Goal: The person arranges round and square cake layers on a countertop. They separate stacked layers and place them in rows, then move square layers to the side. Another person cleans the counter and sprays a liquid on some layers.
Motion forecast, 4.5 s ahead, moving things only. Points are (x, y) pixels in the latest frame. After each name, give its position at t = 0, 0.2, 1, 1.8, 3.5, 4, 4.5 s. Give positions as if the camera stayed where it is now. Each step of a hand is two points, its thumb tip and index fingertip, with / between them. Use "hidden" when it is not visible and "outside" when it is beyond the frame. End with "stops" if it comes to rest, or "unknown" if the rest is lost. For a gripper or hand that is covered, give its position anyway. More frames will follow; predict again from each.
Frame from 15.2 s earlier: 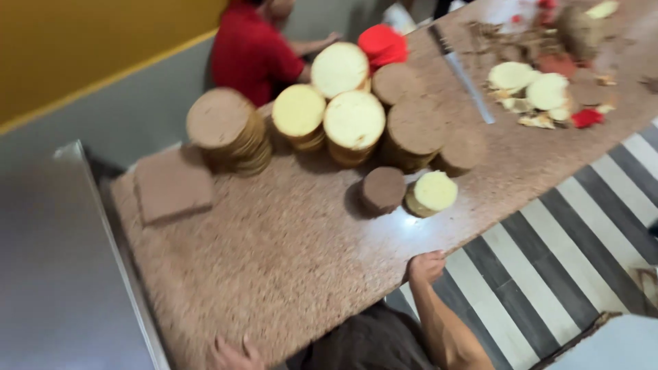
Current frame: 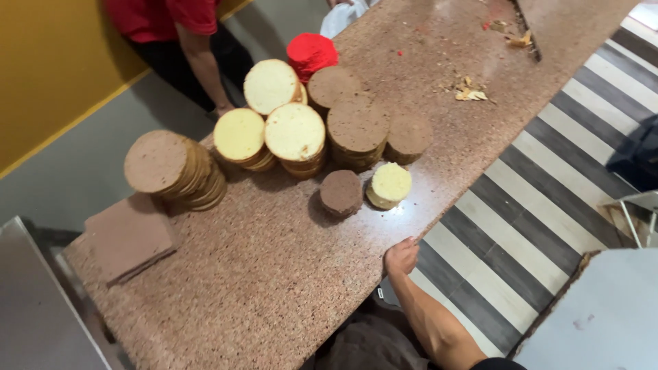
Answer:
square chocolate cake layer: (130, 236) (130, 236) (130, 236) (121, 275) (282, 291) (348, 269) (467, 236)
right hand: (412, 236)/(409, 246) (413, 233)/(411, 244) (420, 232)/(417, 238) (368, 292)/(394, 290) (301, 285)/(299, 277) (355, 269)/(347, 258) (469, 240)/(450, 223)

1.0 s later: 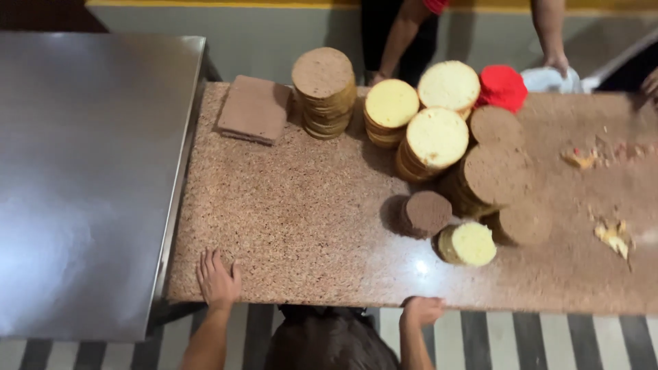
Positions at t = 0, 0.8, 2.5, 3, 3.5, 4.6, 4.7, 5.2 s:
square chocolate cake layer: (254, 108) (226, 121) (311, 230) (367, 262) (478, 331) outside outside outside
left hand: (239, 261)/(216, 245) (192, 133)/(188, 138) unknown
right hand: (443, 297)/(434, 301) (363, 296)/(383, 315) (326, 240)/(326, 235) (371, 269)/(370, 258) (482, 342)/(476, 315) outside outside outside

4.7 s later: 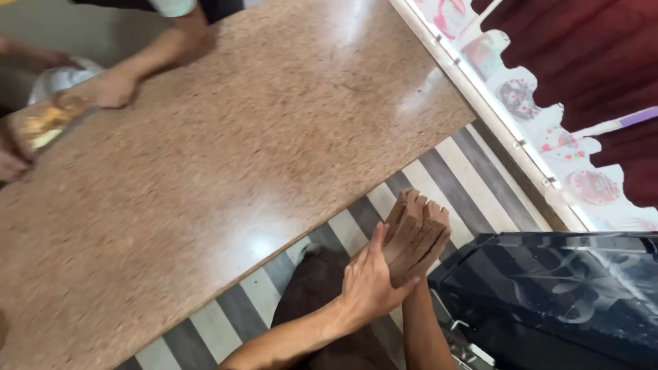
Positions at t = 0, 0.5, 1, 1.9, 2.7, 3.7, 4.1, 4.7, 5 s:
square chocolate cake layer: (409, 236) (502, 104) (435, 77) (443, 50) (435, 63) (359, 113) stops
square chocolate cake layer: hidden hidden hidden hidden hidden (436, 61) (425, 38) (395, 18) (395, 18)
left hand: (414, 280)/(377, 222) (507, 142)/(465, 84) (432, 94)/(403, 91) (456, 67)/(421, 66) (437, 69)/(403, 75) (433, 91)/(399, 95) (406, 64)/(394, 70) (394, 77)/(373, 75) (418, 94)/(395, 90)
right hand: (417, 221)/(404, 203) (471, 129)/(454, 122) (452, 83)/(442, 85) (450, 69)/(444, 66) (448, 72)/(444, 67) (443, 74)/(438, 70) (428, 42)/(419, 40) (424, 51)/(421, 42) (439, 86)/(436, 78)

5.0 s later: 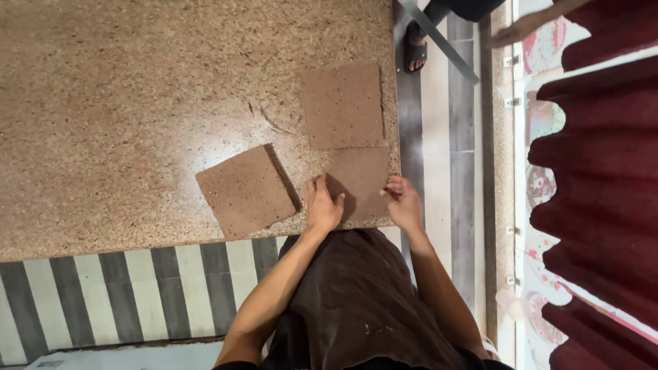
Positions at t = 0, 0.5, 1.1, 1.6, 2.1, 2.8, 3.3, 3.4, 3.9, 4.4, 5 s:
square chocolate cake layer: (246, 191) (246, 191) (246, 191) (246, 191) (246, 191) (271, 207) (280, 212) (277, 202) (270, 124) (273, 127) (277, 120)
square chocolate cake layer: (342, 107) (342, 107) (349, 113) (363, 116) (359, 122) stops
left hand: (342, 196)/(323, 175) (344, 199)/(331, 181) (332, 142)/(313, 125) (342, 146)/(326, 125) (305, 161)/(289, 138) (257, 216)/(231, 199) (258, 209)/(251, 202) (255, 193)/(249, 186) (250, 138)/(233, 123) (257, 145)/(239, 125) (251, 199)/(236, 185)
right hand: (384, 191)/(391, 178) (393, 196)/(399, 185) (383, 135)/(388, 120) (395, 147)/(398, 135) (393, 150)/(406, 135) (309, 226)/(315, 211) (307, 217)/(315, 208) (305, 200)/(311, 194) (305, 143)/(311, 126) (303, 146)/(309, 132) (310, 205)/(315, 202)

